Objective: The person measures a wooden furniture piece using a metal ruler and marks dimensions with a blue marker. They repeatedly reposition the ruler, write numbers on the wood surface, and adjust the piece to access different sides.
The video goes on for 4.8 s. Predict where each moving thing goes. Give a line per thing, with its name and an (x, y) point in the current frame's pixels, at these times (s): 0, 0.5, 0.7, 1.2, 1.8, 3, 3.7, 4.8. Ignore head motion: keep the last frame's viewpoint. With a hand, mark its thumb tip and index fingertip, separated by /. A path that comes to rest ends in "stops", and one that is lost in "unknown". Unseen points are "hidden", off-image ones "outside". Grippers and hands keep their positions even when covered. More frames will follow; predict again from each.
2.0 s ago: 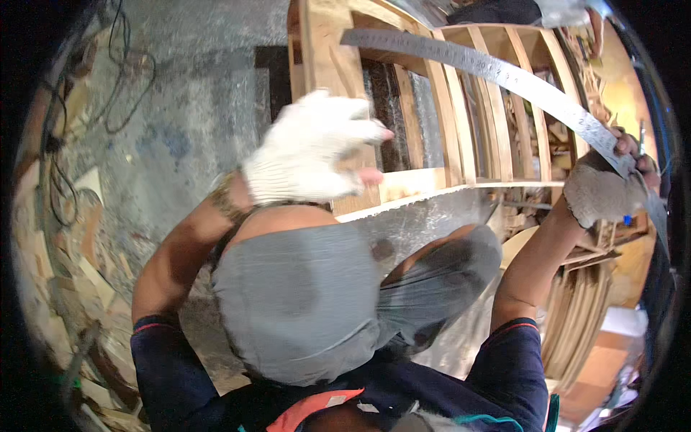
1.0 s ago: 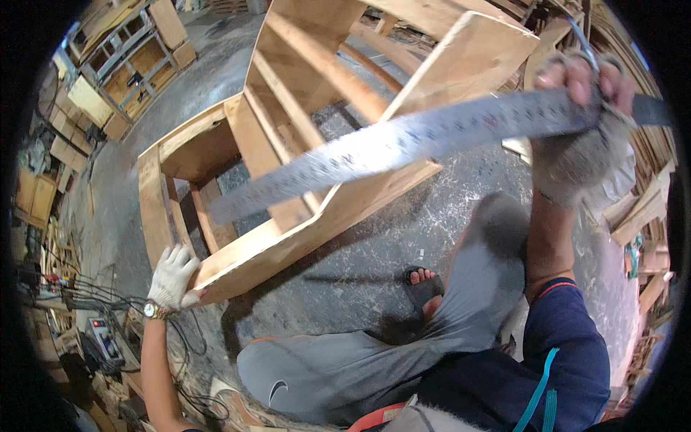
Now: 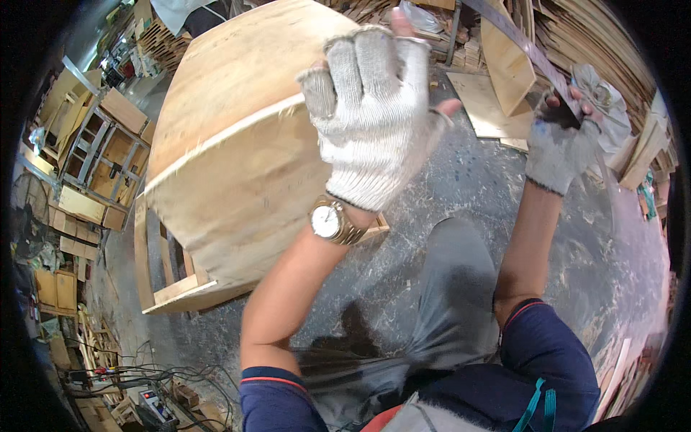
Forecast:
long steel ruler: (524, 43) (469, 24) (426, 31) (359, 207) (368, 131) (286, 346) (281, 336) (285, 345)
blue and silver marker: (563, 67) (560, 72) (541, 42) (389, 40) (371, 32) (236, 78) (236, 85) (253, 67)
left hand: (431, 101)/(406, 26) (401, 206)/(394, 152) (420, 332)/(406, 296) outside (343, 192)/(299, 148) (401, 225)/(376, 199) (389, 205)/(374, 196) (412, 240)/(378, 202)
right hand: (598, 117)/(585, 117) (582, 92)/(566, 87) (569, 63)/(553, 60) (473, 39)/(434, 73) (415, 24)/(407, 58) (214, 132)/(230, 121) (212, 141)/(230, 127) (232, 124)/(215, 112)

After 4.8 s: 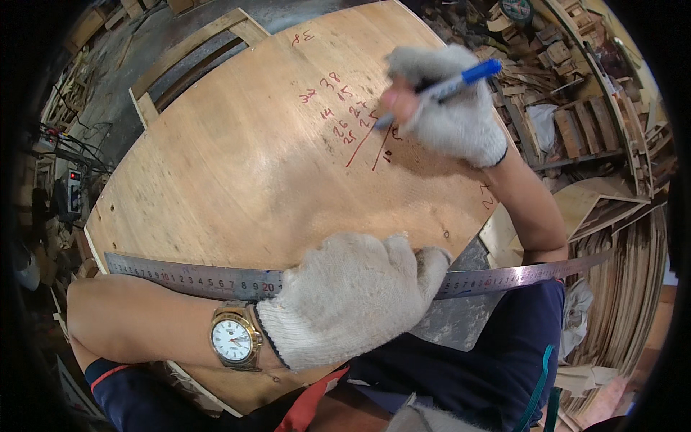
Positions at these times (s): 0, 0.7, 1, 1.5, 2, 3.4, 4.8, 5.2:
blue and silver marker: (439, 90) (435, 55) (390, 70) (391, 69) (417, 82) (412, 75) (412, 75) (401, 75)
left hand: (390, 296)/(399, 266) (407, 307)/(399, 265) (419, 306)/(403, 266) stops
right hand: (377, 105)/(375, 72) (380, 53)/(403, 61) (351, 88)/(348, 70) (350, 87)/(350, 70) (369, 102)/(376, 92) (363, 90)/(375, 90) (361, 92)/(371, 89) (353, 93)/(363, 88)

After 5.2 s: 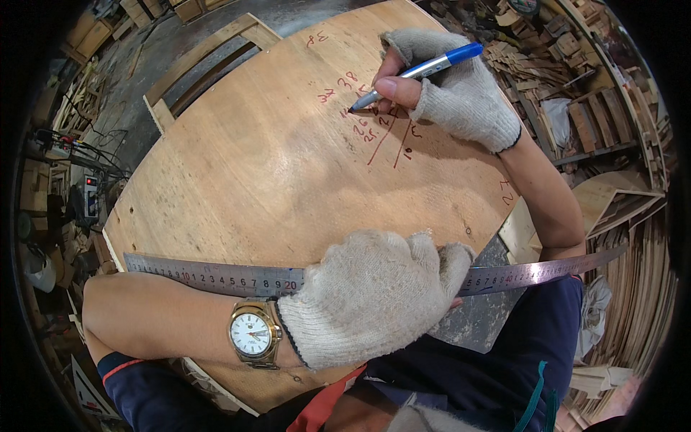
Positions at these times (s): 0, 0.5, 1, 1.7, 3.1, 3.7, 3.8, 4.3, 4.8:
long steel ruler: (279, 281) (278, 281) (279, 281) (280, 273) (291, 223) stops
blue and silver marker: (418, 72) (419, 68) (405, 68) (470, 110) (455, 100) (461, 104) stops
left hand: (444, 306)/(426, 265) (443, 306)/(426, 267) (442, 304)/(426, 265) (438, 299)/(423, 268) (442, 292)/(433, 254) (443, 295)/(436, 256) (443, 295)/(436, 255) (442, 292)/(430, 255) (444, 295)/(430, 257)
right hand: (372, 91)/(381, 87) (373, 85)/(377, 79) (367, 85)/(366, 70) (413, 116)/(417, 119) (400, 111)/(406, 106) (404, 114)/(412, 112) stops

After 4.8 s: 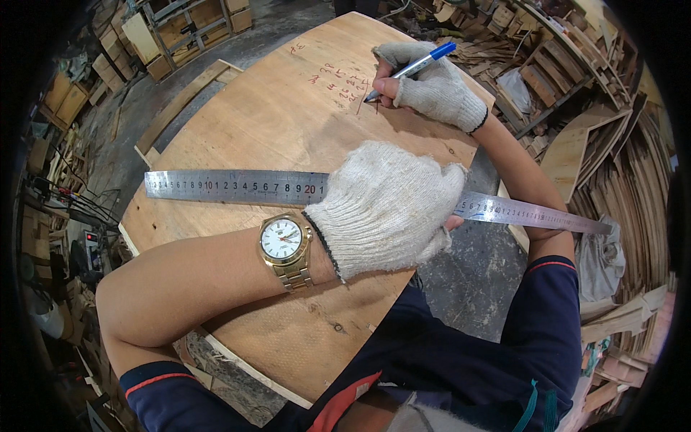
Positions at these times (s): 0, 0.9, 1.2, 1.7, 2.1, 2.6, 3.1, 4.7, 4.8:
long steel ruler: (299, 188) (299, 186) (298, 187) (298, 187) (291, 175) (290, 214) (291, 214) (288, 223) (288, 224)
blue and silver marker: (411, 69) (416, 71) (414, 64) (412, 65) (379, 27) (345, 29) (349, 44) (369, 57) (369, 57)
left hand: (452, 220)/(428, 192) (454, 221)/(429, 189) (452, 223)/(430, 189) (453, 223)/(429, 192) (458, 206)/(441, 169) (453, 218)/(426, 192) (454, 221)/(428, 193) (446, 232)/(423, 206) (446, 232)/(423, 206)
right hand: (370, 87)/(380, 88) (374, 89)/(384, 90) (373, 78)/(381, 81) (371, 76)/(376, 78) (344, 42)/(353, 46) (313, 46)/(316, 30) (320, 59)/(317, 55) (339, 105)/(361, 87) (340, 105)/(361, 87)

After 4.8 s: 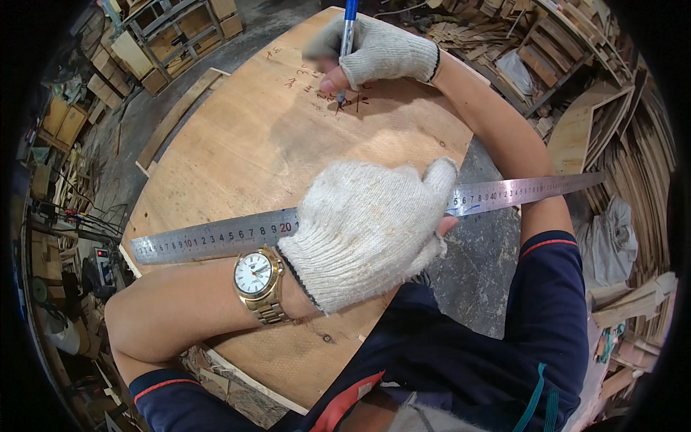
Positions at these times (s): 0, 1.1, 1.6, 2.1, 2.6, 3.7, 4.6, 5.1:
long steel ruler: (275, 226) (275, 217) (275, 218) (274, 218) (284, 200) (237, 252) (275, 248) (252, 289)
blue and silver marker: (347, 45) (352, 37) (350, 38) (349, 39) (500, 40) (483, 92) (494, 30) (297, 56)
left hand: (442, 224)/(415, 197) (441, 219)/(416, 189) (444, 219)/(418, 190) (443, 220)/(418, 191) (443, 214)/(419, 187) (405, 301)/(388, 271) (442, 260)/(428, 245) (428, 269)/(412, 255)
right hand: (321, 99)/(343, 78) (324, 79)/(332, 59) (321, 88)/(335, 67) (320, 82)/(330, 66) (457, 15)/(455, 14) (450, 76)/(474, 87) (411, 2)/outside (272, 93)/(284, 102)

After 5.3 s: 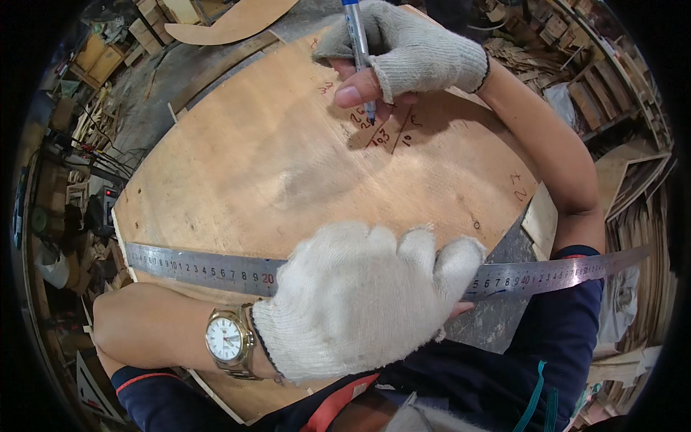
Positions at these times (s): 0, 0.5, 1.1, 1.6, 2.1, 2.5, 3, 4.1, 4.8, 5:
long steel ruler: (257, 275) (255, 278) (254, 264) (275, 258) (274, 255) (271, 255) stops
blue and silver marker: (361, 52) (356, 57) (363, 50) (366, 47) (360, 54) (355, 54) (351, 54) (354, 52) (342, 37) (332, 32)
left hand: (444, 308)/(430, 267) (453, 319)/(434, 269) (443, 304)/(449, 278) (459, 309)/(443, 291) (437, 307)/(444, 283) (458, 316)/(470, 278) (460, 339)/(473, 280) (473, 340)/(463, 289) (489, 341)/(471, 291) (483, 341)/(467, 292)
right hand: (322, 96)/(371, 85) (330, 106)/(385, 77) (327, 96)/(382, 68) (338, 99)/(358, 76) (335, 109)/(381, 84) (324, 99)/(374, 81) (322, 102)/(373, 78) (312, 97)/(373, 75) (311, 44)/(335, 51) (308, 20)/(331, 30)

